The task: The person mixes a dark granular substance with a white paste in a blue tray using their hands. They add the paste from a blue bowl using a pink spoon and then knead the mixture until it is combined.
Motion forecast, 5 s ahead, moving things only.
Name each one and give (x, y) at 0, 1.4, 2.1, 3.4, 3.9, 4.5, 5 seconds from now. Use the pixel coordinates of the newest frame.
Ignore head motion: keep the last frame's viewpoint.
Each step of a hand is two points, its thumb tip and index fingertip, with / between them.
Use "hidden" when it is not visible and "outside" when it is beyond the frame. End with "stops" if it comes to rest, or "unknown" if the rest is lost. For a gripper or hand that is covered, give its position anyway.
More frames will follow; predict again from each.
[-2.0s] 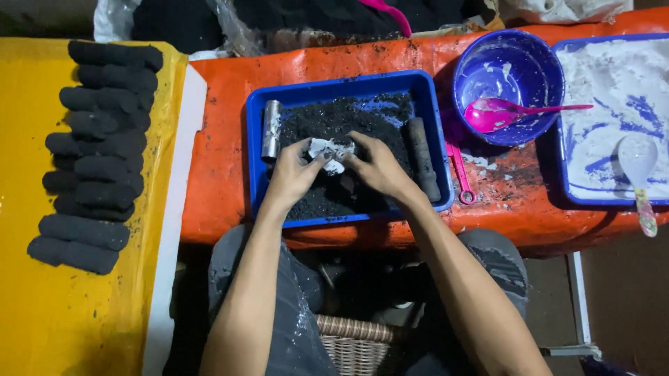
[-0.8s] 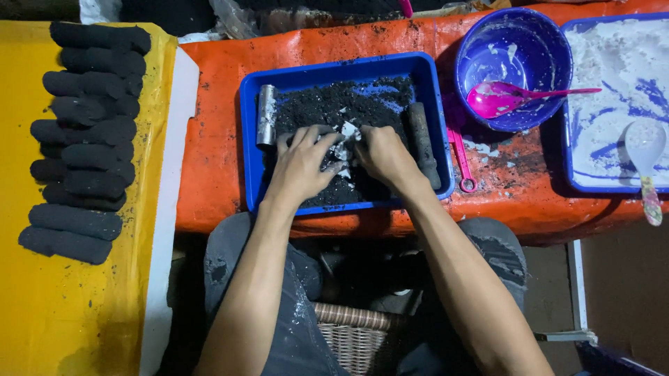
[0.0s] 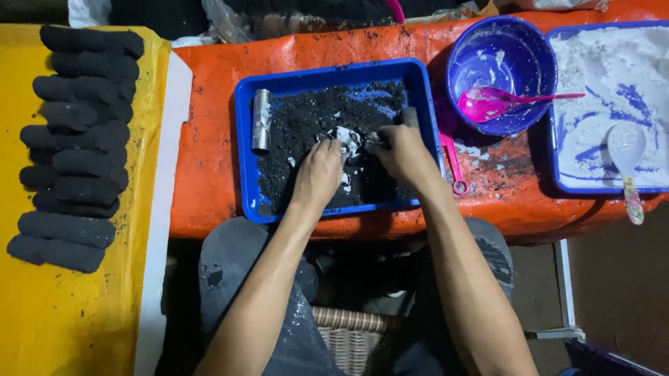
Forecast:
left hand: (339, 160)/(338, 152) (317, 144)/(317, 134) (332, 150)/(331, 123) (333, 149)/(332, 125) (327, 143)/(325, 133) (323, 142)/(327, 130) (320, 130)/(319, 116)
right hand: (375, 152)/(374, 136) (362, 131)/(362, 131) (344, 139)/(345, 137) (362, 123)/(357, 119) (368, 130)/(363, 120) (354, 173)/(351, 141) (337, 145)/(346, 154)

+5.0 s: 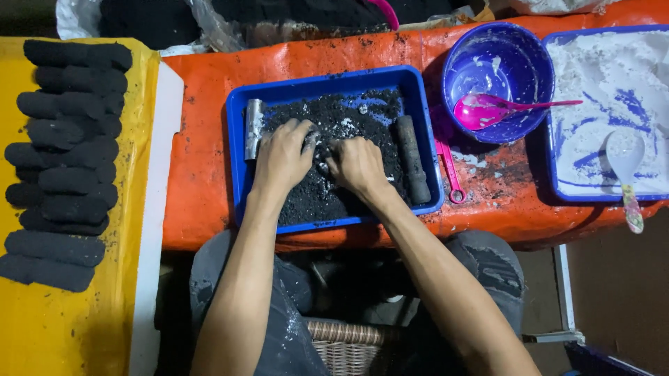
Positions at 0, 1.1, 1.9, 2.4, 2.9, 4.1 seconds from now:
left hand: (313, 143)/(313, 127) (312, 154)/(311, 147) (309, 180)/(305, 167) (314, 171)/(312, 154) (346, 198)/(338, 142) (337, 159)/(328, 144)
right hand: (331, 156)/(341, 165) (344, 147)/(346, 157) (366, 153)/(369, 172) (358, 145)/(359, 152) (352, 142)/(352, 142) (357, 156)/(361, 124)

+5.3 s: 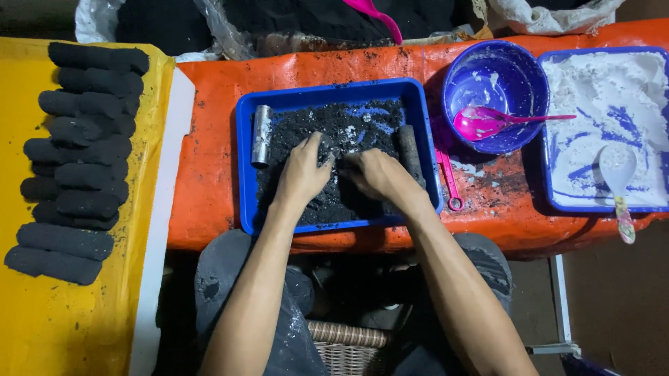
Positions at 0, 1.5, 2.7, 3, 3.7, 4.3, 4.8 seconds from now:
left hand: (330, 156)/(322, 136) (333, 170)/(335, 152) (329, 156)/(325, 142) (324, 156)/(324, 150) (320, 157)/(315, 141) (320, 154)/(315, 140) (343, 176)/(344, 153)
right hand: (352, 179)/(349, 172) (363, 159)/(363, 138) (352, 163)/(346, 142) (342, 161)/(345, 162) (340, 143)/(342, 132) (333, 152)/(336, 154) (369, 155)/(368, 140)

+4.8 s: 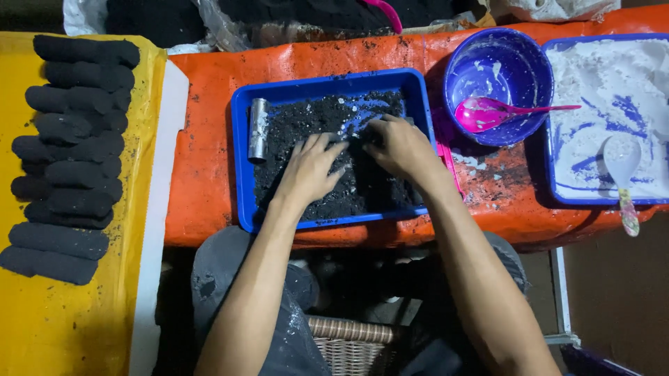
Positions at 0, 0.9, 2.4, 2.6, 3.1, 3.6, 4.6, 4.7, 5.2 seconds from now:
left hand: (343, 170)/(343, 147) (328, 144)/(329, 136) (324, 158)/(327, 141) (329, 165)/(327, 157) (316, 138)/(315, 143) (330, 151)/(326, 137) (321, 152)/(309, 116) (317, 141)/(314, 116) (322, 140)/(323, 126)
right hand: (369, 149)/(369, 133) (400, 178)/(401, 177) (358, 150)/(357, 144) (364, 159)/(355, 133) (355, 188)/(366, 177) (351, 176)/(357, 179) (327, 151)/(340, 109) (323, 157)/(326, 118) (331, 154)/(335, 154)

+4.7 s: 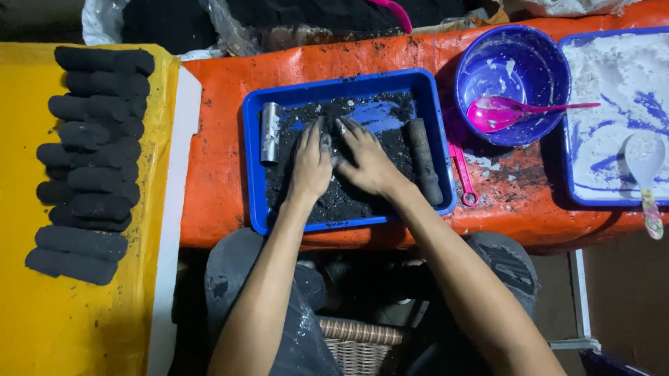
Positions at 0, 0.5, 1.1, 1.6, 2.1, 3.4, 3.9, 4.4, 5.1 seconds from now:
left hand: (327, 145)/(323, 120) (332, 143)/(333, 130) (325, 142)/(326, 129) (328, 147)/(326, 132) (329, 149)/(326, 131) (349, 166)/(342, 147) (342, 174)/(344, 138) (312, 152)/(310, 127) (314, 148)/(312, 125)
right hand: (333, 160)/(336, 121) (341, 157)/(345, 157) (363, 130)/(368, 118) (356, 131)/(358, 145) (348, 141)/(345, 132) (359, 133)/(370, 108) (347, 143)/(358, 115) (335, 184)/(320, 153) (347, 128)/(347, 137)

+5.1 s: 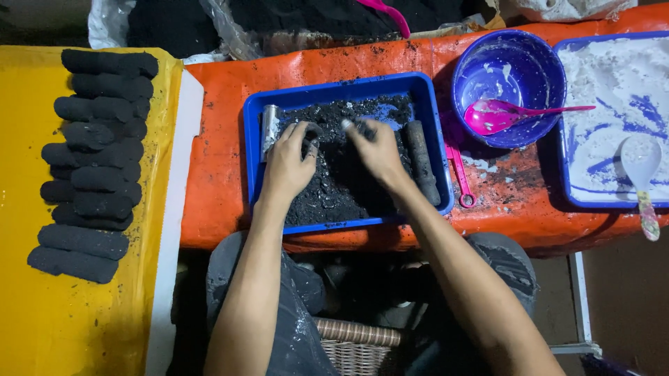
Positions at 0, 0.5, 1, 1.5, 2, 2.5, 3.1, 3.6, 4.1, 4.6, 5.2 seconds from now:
left hand: (314, 147)/(312, 125) (314, 147)/(315, 125) (314, 146)/(318, 127) (313, 144)/(314, 126) (320, 164)/(310, 134) (319, 186)/(320, 146) (330, 191)/(334, 168) (329, 176)/(333, 157) (321, 168)/(320, 144) (323, 175)/(327, 156) (323, 171)/(321, 153)
right hand: (346, 128)/(346, 137) (334, 144)/(334, 126) (354, 124)/(352, 135) (340, 149)/(338, 140) (354, 127)/(355, 143) (346, 134)/(347, 144) (344, 137)/(344, 143) (341, 139)/(342, 134) (339, 140)/(342, 133) (341, 140)/(342, 131) (342, 147)/(345, 133)

